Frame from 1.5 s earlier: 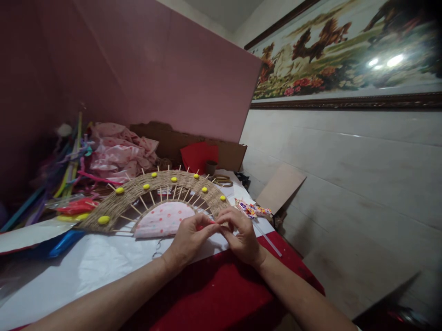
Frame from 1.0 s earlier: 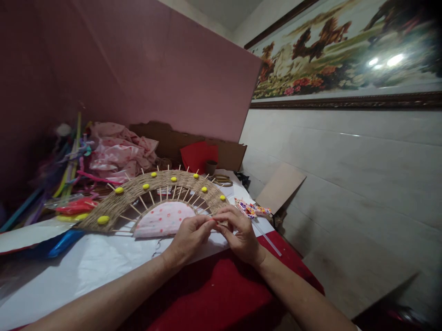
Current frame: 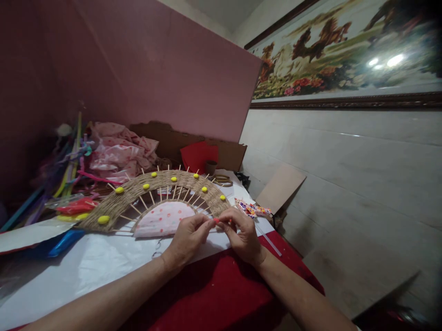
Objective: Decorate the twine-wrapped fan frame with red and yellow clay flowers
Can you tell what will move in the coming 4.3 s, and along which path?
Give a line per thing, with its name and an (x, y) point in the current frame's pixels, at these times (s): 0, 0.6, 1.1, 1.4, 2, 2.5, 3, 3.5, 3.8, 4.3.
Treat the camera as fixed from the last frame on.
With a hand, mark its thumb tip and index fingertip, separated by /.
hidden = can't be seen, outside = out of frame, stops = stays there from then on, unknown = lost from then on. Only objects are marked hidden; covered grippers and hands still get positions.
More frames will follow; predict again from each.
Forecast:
left hand: (217, 220)/(212, 234) (216, 222)/(215, 231) (216, 217)/(208, 238) (217, 221)/(214, 234) (219, 224)/(220, 230) (216, 221)/(214, 232) (219, 221)/(214, 237) (220, 225)/(212, 233) (213, 219)/(218, 224) (213, 218)/(216, 230)

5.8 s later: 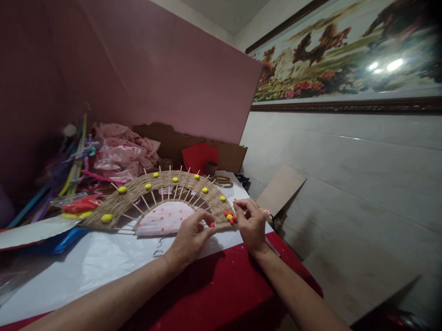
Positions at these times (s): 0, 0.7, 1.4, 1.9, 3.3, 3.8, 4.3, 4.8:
small red clay petal: (212, 224) (218, 213) (228, 214) stops
left hand: (217, 227)/(215, 225) (216, 213)/(216, 213) (224, 218)/(227, 219) (226, 219)/(225, 220) (225, 219)/(223, 221) (223, 218)/(224, 220) (225, 222)/(227, 225) (219, 221)/(228, 220)

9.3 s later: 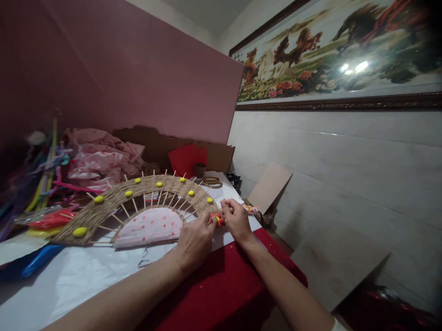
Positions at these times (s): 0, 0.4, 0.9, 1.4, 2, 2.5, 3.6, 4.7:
left hand: (209, 227)/(216, 222) (208, 228)/(214, 224) (207, 229)/(214, 226) (206, 225)/(210, 224) (207, 224)/(210, 224) (215, 224)/(216, 225) (203, 222)/(216, 212) (200, 205)/(204, 204)

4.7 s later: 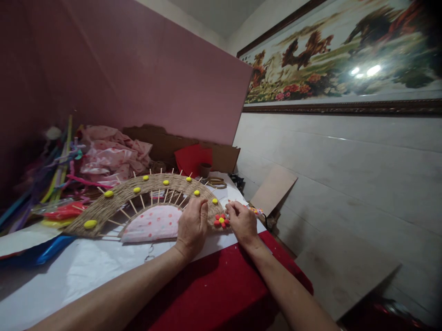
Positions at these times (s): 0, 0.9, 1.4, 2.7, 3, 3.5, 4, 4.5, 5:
left hand: (206, 204)/(210, 203) (210, 209)/(214, 213) (214, 211)/(219, 212) (214, 221)/(224, 210) (216, 221)/(224, 211) stops
right hand: (228, 204)/(226, 212) (232, 203)/(228, 208) (226, 206)/(223, 213) (220, 214)/(216, 219) (219, 215)/(215, 218) (219, 214)/(216, 216) stops

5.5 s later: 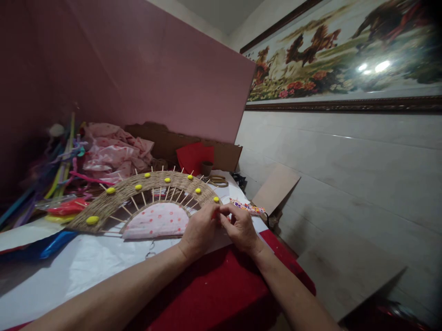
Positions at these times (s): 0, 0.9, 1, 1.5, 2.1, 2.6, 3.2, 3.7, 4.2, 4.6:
lump of red clay: (219, 213) (220, 211) (221, 211) (221, 209) (218, 211) (207, 204) (194, 197) hidden hidden hidden
left hand: (217, 215)/(224, 213) (219, 216)/(223, 214) (217, 216)/(221, 213) (219, 213)/(223, 208) (215, 212)/(217, 214) (206, 202)/(212, 198) (201, 193)/(201, 193) (202, 206)/(202, 207) (197, 213)/(199, 213) (193, 210)/(195, 211)
right hand: (221, 214)/(216, 215) (226, 211)/(224, 213) (228, 209)/(226, 210) (227, 205)/(222, 204) (222, 211)/(215, 208) (236, 197)/(234, 191) (228, 173)/(226, 179) (227, 188)/(225, 191) (222, 191)/(219, 196) (217, 192)/(215, 197)

